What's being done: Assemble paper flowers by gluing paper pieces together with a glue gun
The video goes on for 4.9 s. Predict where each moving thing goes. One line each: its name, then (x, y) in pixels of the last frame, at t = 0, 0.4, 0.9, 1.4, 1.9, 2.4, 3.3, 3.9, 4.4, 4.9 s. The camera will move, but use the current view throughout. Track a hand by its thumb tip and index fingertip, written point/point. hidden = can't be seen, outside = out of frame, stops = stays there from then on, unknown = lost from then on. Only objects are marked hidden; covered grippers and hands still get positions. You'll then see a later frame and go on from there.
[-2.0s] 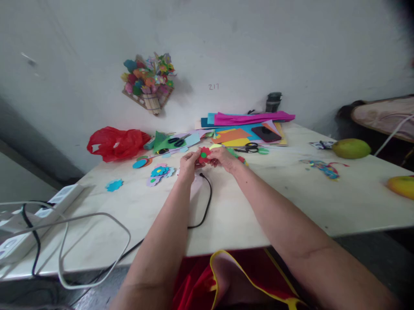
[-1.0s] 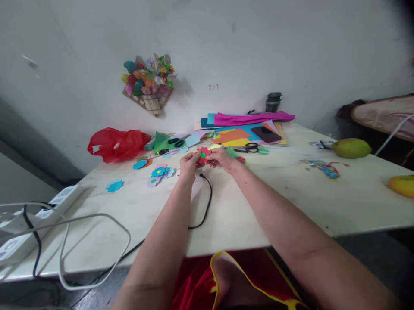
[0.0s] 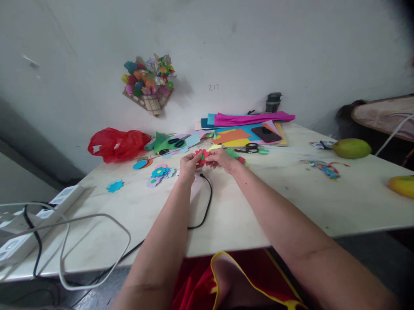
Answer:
red paper flower with green center: (203, 157) (203, 157) (201, 155) (200, 154) (202, 156) (202, 155) (202, 155) (166, 160) (158, 170) (158, 170)
left hand: (204, 151)/(199, 159) (203, 149)/(201, 157) (199, 148)/(198, 157) (196, 146)/(200, 155) (201, 149)/(197, 160) (202, 149)/(198, 159) (198, 151)/(196, 159) (166, 155)/(163, 161) (157, 165)/(154, 169) (164, 151)/(164, 155)
right hand: (204, 160)/(208, 162) (205, 159)/(208, 161) (206, 160)/(207, 162) (205, 158)/(207, 160) (202, 153)/(207, 159) (202, 154)/(208, 159) (202, 152)/(206, 158) (210, 148)/(213, 156) (207, 154)/(210, 161) (213, 148)/(215, 156)

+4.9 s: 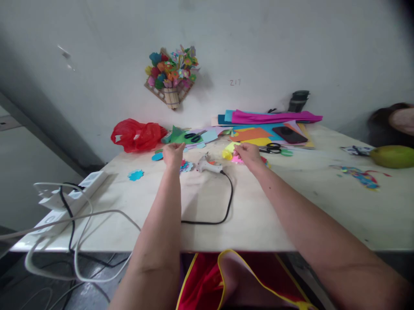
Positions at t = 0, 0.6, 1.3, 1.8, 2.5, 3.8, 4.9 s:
plain red paper flower: hidden hidden hidden hidden hidden (254, 144) (233, 151)
left hand: (185, 144)/(183, 148) (230, 155)/(227, 156) (215, 151)/(213, 153) (233, 154)/(230, 159) (237, 162)/(238, 168) (239, 163)/(237, 165) (229, 151)/(226, 158)
right hand: (234, 145)/(236, 153) (253, 138)/(255, 146) (252, 143)/(252, 149) (255, 145)/(255, 149) (257, 163)/(258, 161) (259, 140)/(257, 143) (235, 145)/(234, 146)

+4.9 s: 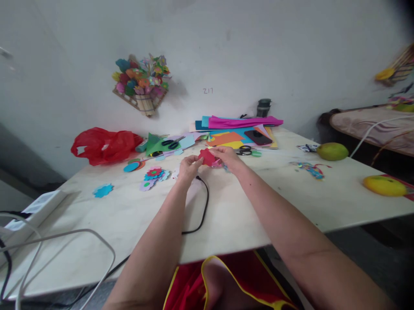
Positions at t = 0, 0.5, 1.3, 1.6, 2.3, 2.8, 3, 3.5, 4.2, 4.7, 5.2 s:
plain red paper flower: (208, 157) (207, 157) (211, 160) (210, 160) (207, 155) (206, 159) (202, 159) (194, 156) (185, 154) (188, 159) (191, 156)
plain red paper flower: hidden hidden hidden hidden (216, 148) (215, 149) (217, 149) (224, 156) (227, 158) stops
yellow paper cutouts: (204, 160) (204, 160) (204, 160) (204, 160) (204, 160) (204, 160) (204, 160) (204, 160) (204, 160) (201, 159) (200, 151)
left hand: (203, 157)/(201, 164) (206, 157)/(198, 150) (211, 161)/(207, 154) (211, 162)/(206, 152) (206, 159)/(204, 158) (202, 158)/(203, 154) (202, 158)/(197, 154) (190, 157)/(190, 153) (183, 159)/(181, 151) (185, 160)/(180, 151) (190, 160)/(185, 149)
right hand: (209, 150)/(209, 151) (207, 150)/(212, 156) (212, 151)/(215, 154) (212, 150)/(216, 156) (218, 140)/(220, 147) (217, 148)/(216, 142) (219, 149)/(218, 143) (222, 153)/(223, 151) (213, 157)/(213, 157) (201, 162)/(203, 159) (205, 151)/(203, 149)

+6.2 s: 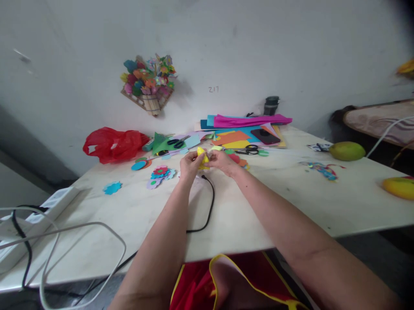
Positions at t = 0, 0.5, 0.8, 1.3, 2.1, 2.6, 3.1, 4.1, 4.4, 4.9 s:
yellow paper cutouts: (203, 156) (202, 161) (205, 162) (203, 157) (207, 163) (207, 164) (206, 164) (207, 161) (207, 160) (210, 156)
left hand: (204, 153)/(203, 154) (204, 153)/(204, 155) (206, 153)/(206, 157) (206, 153)/(206, 157) (208, 157)/(207, 161) (208, 156)/(206, 162) (207, 156)/(206, 159) (207, 154)/(207, 155) stops
right hand: (203, 165)/(206, 159) (202, 162)/(205, 161) (203, 163)/(204, 162) (200, 157)/(204, 158) (210, 152)/(210, 154) (212, 156)/(206, 151) (211, 157)/(208, 152) (211, 156)/(209, 152) (213, 154)/(210, 149) (215, 152)/(214, 151)

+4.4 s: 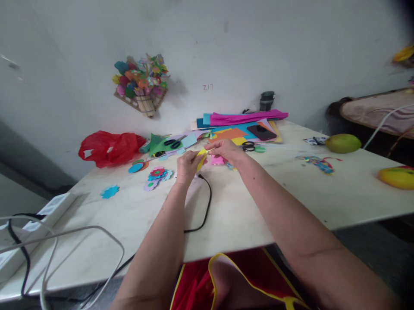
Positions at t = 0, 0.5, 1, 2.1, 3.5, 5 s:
yellow paper cutouts: (201, 159) (203, 156) (205, 155) (207, 155) (211, 158) (217, 161)
left hand: (204, 154)/(204, 155) (204, 155)/(205, 155) (207, 156)/(207, 155) (208, 156)/(208, 154) (209, 150)/(208, 149) (192, 151)/(191, 150)

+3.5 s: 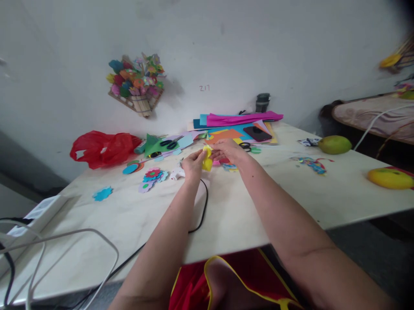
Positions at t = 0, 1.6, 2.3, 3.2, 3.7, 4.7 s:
yellow paper cutouts: (207, 159) (213, 162) (213, 165) stops
left hand: (205, 151)/(205, 150) (188, 152)/(188, 151) (192, 155)/(192, 153) (188, 153)/(187, 153) stops
right hand: (207, 146)/(212, 147) (215, 146)/(217, 146) (210, 144)/(213, 147) (209, 144)/(213, 150) (207, 149)/(210, 151) (206, 154)/(207, 155)

